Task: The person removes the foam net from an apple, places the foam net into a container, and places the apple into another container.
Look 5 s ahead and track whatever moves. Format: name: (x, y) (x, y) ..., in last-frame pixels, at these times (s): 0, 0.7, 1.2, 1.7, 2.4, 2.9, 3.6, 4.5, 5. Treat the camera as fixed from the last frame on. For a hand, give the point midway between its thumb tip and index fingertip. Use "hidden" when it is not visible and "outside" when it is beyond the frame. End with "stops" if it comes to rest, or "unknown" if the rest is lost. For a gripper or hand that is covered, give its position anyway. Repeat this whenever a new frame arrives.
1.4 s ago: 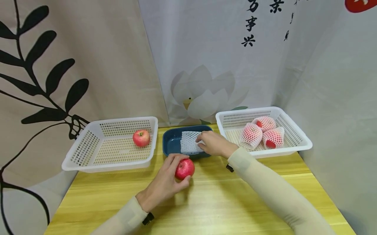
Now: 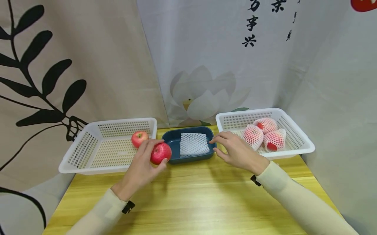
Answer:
deep red apple: (161, 153) (143, 148) (132, 142) (127, 136) (122, 133) (121, 135) (122, 139) (123, 144) (122, 144)
left hand: (162, 151) (144, 145) (132, 139) (127, 133) (124, 130) (121, 131) (123, 138) (125, 134) (130, 131)
right hand: (208, 147) (219, 143) (226, 140) (232, 139) (239, 139) (242, 137) (246, 134) (249, 132) (249, 131)

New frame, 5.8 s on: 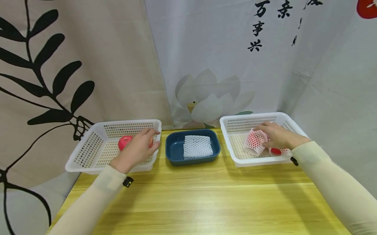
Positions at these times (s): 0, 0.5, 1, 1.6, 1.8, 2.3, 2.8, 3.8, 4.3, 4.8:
left hand: (157, 137) (177, 145) (195, 150) (207, 154) (211, 154) (222, 154) (231, 150) (231, 146) unknown
right hand: (254, 138) (252, 140) (250, 142) stops

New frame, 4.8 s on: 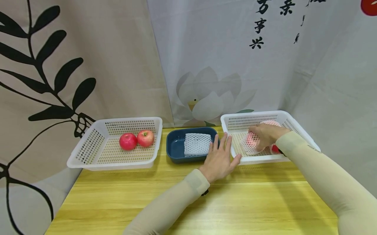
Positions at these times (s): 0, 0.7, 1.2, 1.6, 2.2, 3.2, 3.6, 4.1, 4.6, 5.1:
red-yellow apple: (255, 139) (256, 138) (254, 137) (251, 136) (248, 135) (248, 135) (246, 135) (245, 135) (242, 138) (231, 146)
white foam net: (252, 142) (252, 141) (249, 139) (246, 138) (243, 136) (243, 136) (242, 135) (242, 135) (238, 138) (227, 146)
right hand: (249, 141) (250, 141) (247, 139) (244, 138) (242, 136) (241, 135) (240, 135) (240, 134) (235, 137) (224, 146)

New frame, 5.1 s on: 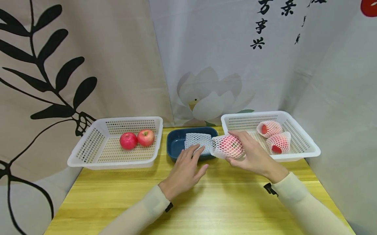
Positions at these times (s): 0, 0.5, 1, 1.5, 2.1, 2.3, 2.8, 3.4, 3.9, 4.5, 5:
red-yellow apple: (232, 146) (221, 156) (213, 165) (211, 172) (211, 173) (211, 173) (211, 173) (211, 173) (210, 175) (207, 179) (205, 180)
white foam net: (227, 146) (216, 157) (209, 167) (206, 174) (207, 174) (207, 175) (207, 175) (207, 174) (208, 177) (210, 181) (210, 182)
left hand: (203, 155) (195, 158) (188, 162) (186, 166) (187, 171) (188, 172) (190, 174) (192, 174) (196, 175) (204, 180) (206, 180)
right hand: (224, 146) (213, 155) (207, 164) (204, 172) (205, 172) (205, 173) (203, 174) (204, 174) (203, 176) stops

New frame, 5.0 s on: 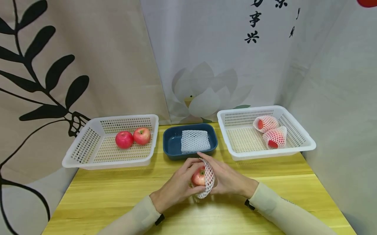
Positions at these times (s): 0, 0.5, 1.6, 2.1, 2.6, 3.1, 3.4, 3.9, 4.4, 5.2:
red-yellow apple: (201, 176) (200, 175) (192, 170) (189, 168) (186, 168) (182, 169) (180, 169) (179, 168) (181, 169) (182, 171)
white foam net: (207, 178) (208, 177) (203, 169) (203, 166) (205, 159) (199, 149) (193, 140) (185, 132) (180, 128) (184, 137)
left hand: (203, 176) (202, 174) (195, 169) (193, 167) (189, 167) (185, 167) (184, 167) (183, 167) (184, 167) (186, 170)
right hand: (197, 173) (198, 169) (202, 166) (203, 163) (207, 153) (202, 142) (197, 136) (189, 128) (181, 126) (179, 147)

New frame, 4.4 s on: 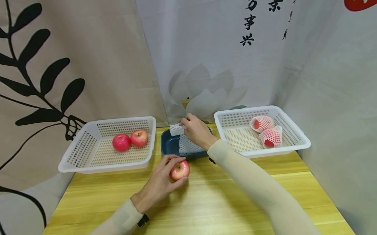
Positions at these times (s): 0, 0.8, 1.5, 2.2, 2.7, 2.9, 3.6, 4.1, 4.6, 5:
red-yellow apple: (180, 170) (181, 172) (181, 172) (182, 172) (181, 170) (180, 169) (174, 163) (169, 157) (161, 151) (155, 148)
white foam net: (178, 130) (182, 139) stops
left hand: (183, 169) (184, 171) (184, 171) (185, 171) (184, 168) (183, 167) (178, 161) (172, 155) (163, 149) (157, 145)
right hand: (179, 128) (177, 148) (179, 148) (181, 146) (184, 144) (186, 144) (197, 142) (206, 141) (212, 140) (216, 137)

